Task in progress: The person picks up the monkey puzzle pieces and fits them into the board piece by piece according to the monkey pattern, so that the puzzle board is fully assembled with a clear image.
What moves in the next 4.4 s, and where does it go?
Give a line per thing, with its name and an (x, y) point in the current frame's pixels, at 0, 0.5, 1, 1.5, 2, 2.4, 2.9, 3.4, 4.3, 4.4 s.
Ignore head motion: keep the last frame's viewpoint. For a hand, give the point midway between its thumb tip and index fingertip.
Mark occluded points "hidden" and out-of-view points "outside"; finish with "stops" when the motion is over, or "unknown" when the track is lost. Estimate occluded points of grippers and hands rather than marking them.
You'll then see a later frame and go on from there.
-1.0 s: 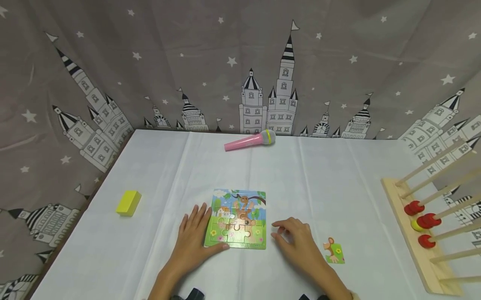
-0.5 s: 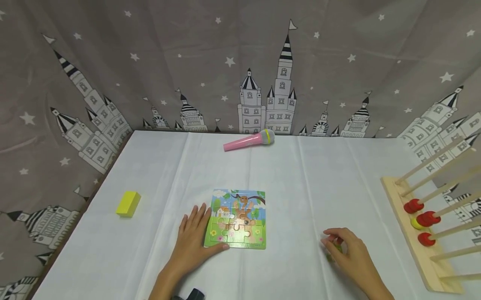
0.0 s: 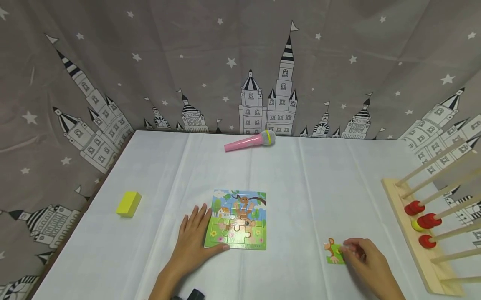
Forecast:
green monkey puzzle piece with yellow flower: (334, 253) (335, 252) (335, 253) (336, 253) (332, 254) (327, 252) (292, 246) (262, 233) (255, 231) (256, 232)
right hand: (333, 245) (327, 252) (324, 254) (328, 253) (326, 247) (316, 246) (282, 243) (254, 229) (246, 230) (246, 230)

